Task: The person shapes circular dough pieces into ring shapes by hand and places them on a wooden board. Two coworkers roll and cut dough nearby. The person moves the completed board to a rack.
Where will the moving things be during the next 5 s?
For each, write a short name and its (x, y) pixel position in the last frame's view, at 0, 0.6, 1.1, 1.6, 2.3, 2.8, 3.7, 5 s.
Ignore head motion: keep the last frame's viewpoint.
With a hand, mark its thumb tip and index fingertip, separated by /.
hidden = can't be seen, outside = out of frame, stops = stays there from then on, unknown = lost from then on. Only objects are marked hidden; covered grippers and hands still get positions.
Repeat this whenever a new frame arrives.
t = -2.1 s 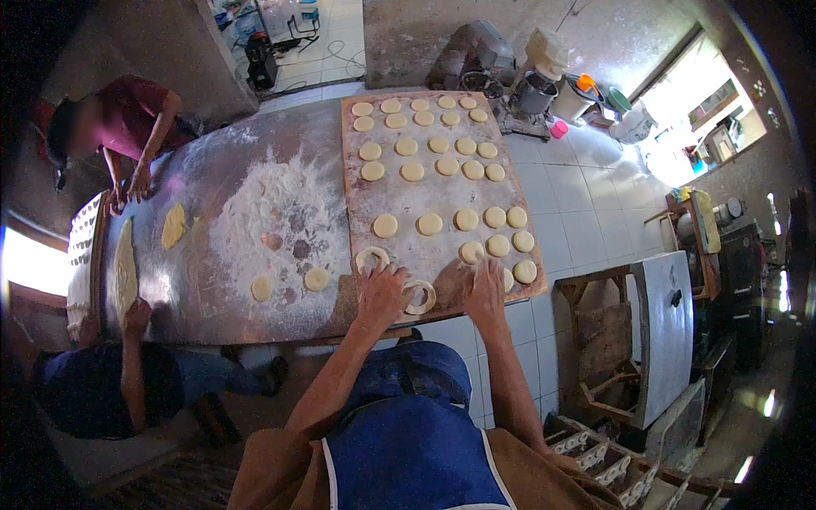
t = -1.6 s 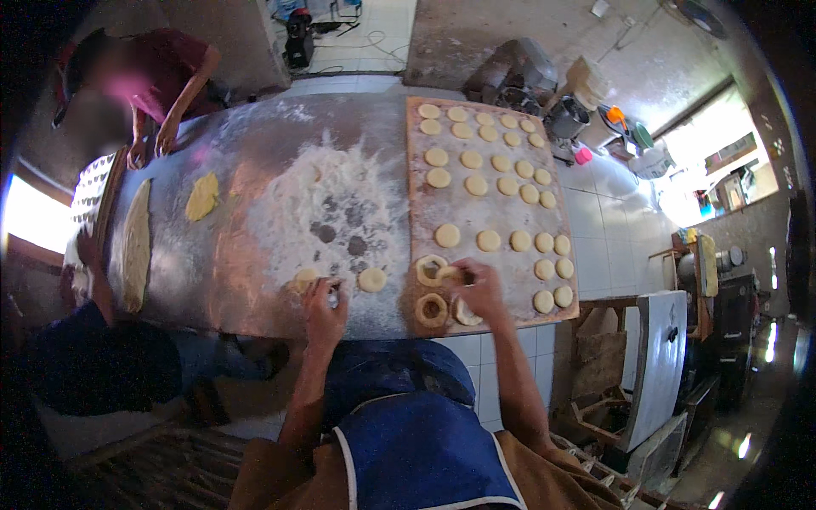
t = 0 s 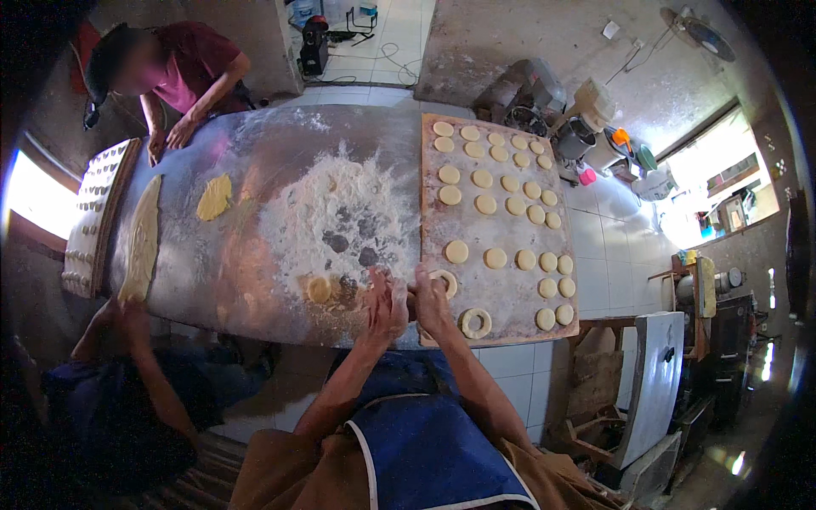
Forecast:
round dough piece: (411, 293) (447, 297) (463, 312) (478, 282) stops
round dough piece: (456, 252) (456, 252) (456, 252) (456, 252) (457, 244) (346, 274) (329, 242) (329, 242)
round dough piece: (495, 258) (495, 258) (495, 258) (495, 258) (503, 250) (349, 247) (356, 266) (442, 316)
left hand: (382, 278)/(388, 274) (425, 278)/(432, 280) (442, 293)/(446, 286) (460, 275)/(452, 264) (456, 254)/(448, 239) (340, 272)/(330, 261) (349, 263)/(350, 254) (412, 288)/(424, 292)
right hand: (420, 274)/(410, 296) (453, 283)/(448, 306) (467, 304)/(460, 314) (487, 290)/(491, 282) (496, 255)/(500, 240) (352, 246)/(353, 234) (358, 272)/(370, 242) (467, 305)/(440, 311)

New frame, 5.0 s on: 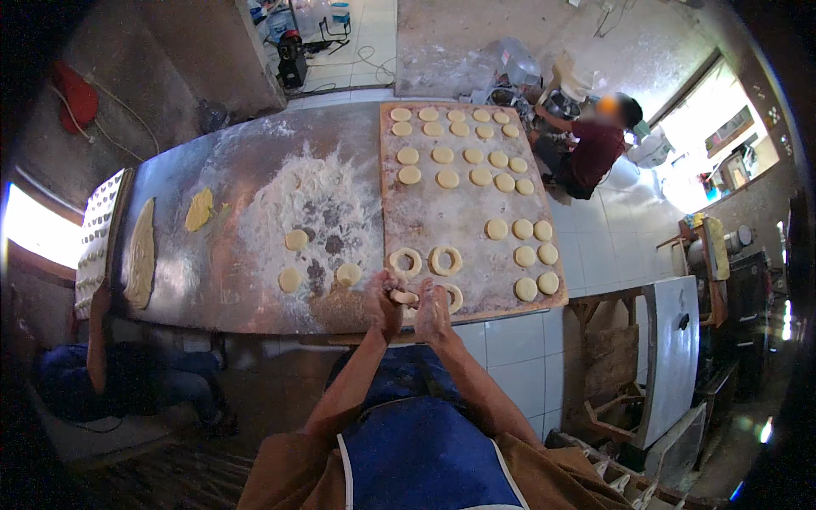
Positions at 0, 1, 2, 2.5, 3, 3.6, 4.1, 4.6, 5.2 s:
round dough piece: (404, 297) (474, 321) (481, 298) stops
round dough piece: (527, 289) (527, 289) (529, 288) (320, 295) (307, 288) stops
round dough piece: (548, 283) (548, 283) (543, 286) (397, 287) (358, 286) (357, 283) (375, 284) (409, 274) (431, 289)
left hand: (376, 273)/(389, 276) (458, 300)/(454, 291) (523, 289)/(526, 272) (326, 300)/(324, 285) (348, 292)/(347, 283) (353, 286)/(354, 283) (373, 284)/(374, 277) (390, 259)/(396, 261) (412, 264)/(423, 270)
right hand: (421, 281)/(401, 292) (480, 315)/(474, 319) (543, 287)/(550, 281) (399, 294)/(401, 281) (359, 297)/(366, 283) (361, 292)/(374, 265) (382, 286)/(375, 262) (420, 251)/(405, 272) (446, 270)/(429, 287)

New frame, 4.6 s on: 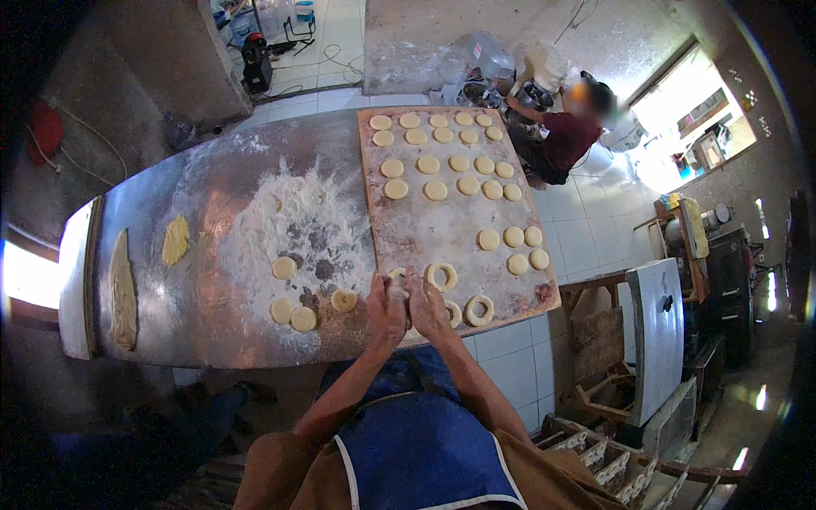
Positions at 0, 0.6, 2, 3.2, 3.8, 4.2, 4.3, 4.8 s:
round dough piece: (407, 296) (434, 309) (481, 297) (478, 273) stops
round dough piece: (518, 264) (518, 264) (518, 264) (341, 246) (273, 260) (277, 272) (280, 278) (294, 287)
left hand: (385, 282)/(391, 282) (408, 285)/(420, 290) (462, 282)/(456, 268) (330, 319)/(326, 316) (268, 275)/(263, 269) (279, 274)/(277, 268) (279, 275)/(278, 267) (278, 279)/(280, 274)
right hand: (416, 272)/(401, 293) (446, 290)/(428, 306) (489, 284)/(477, 293) (342, 248)/(338, 236) (286, 261)/(289, 253) (288, 278)/(292, 249) (288, 284)/(290, 254) (312, 251)/(299, 278)

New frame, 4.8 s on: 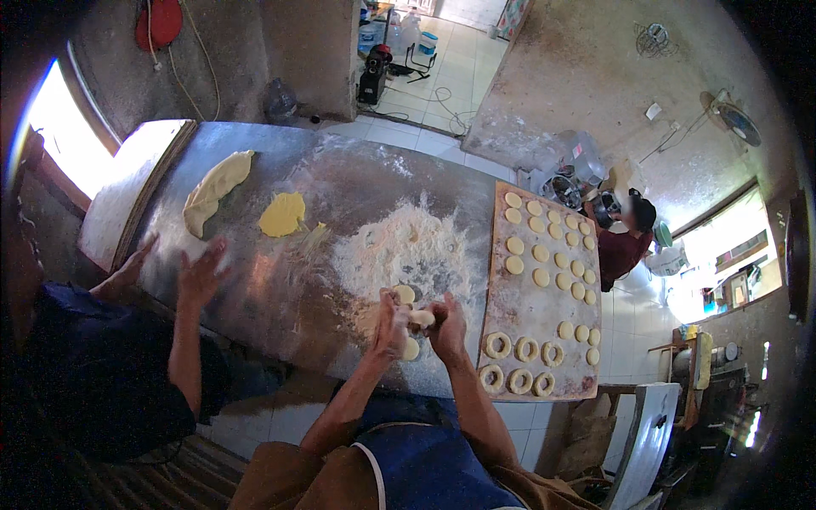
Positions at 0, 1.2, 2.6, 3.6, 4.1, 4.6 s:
round dough piece: (422, 317) (428, 341) (573, 385) stops
round dough piece: (592, 357) (592, 357) (592, 357) (524, 348) (459, 326) (442, 337)
left hand: (404, 304)/(404, 299) (415, 318)/(417, 329) (565, 367)/(559, 364) (448, 380)/(447, 369) (445, 340)/(440, 327) (430, 331)/(430, 319)
right hand: (445, 292)/(421, 310) (436, 330)/(424, 336) (569, 389)/(574, 385) (522, 353)/(525, 345) (464, 328)/(471, 321) (440, 340)/(445, 320)

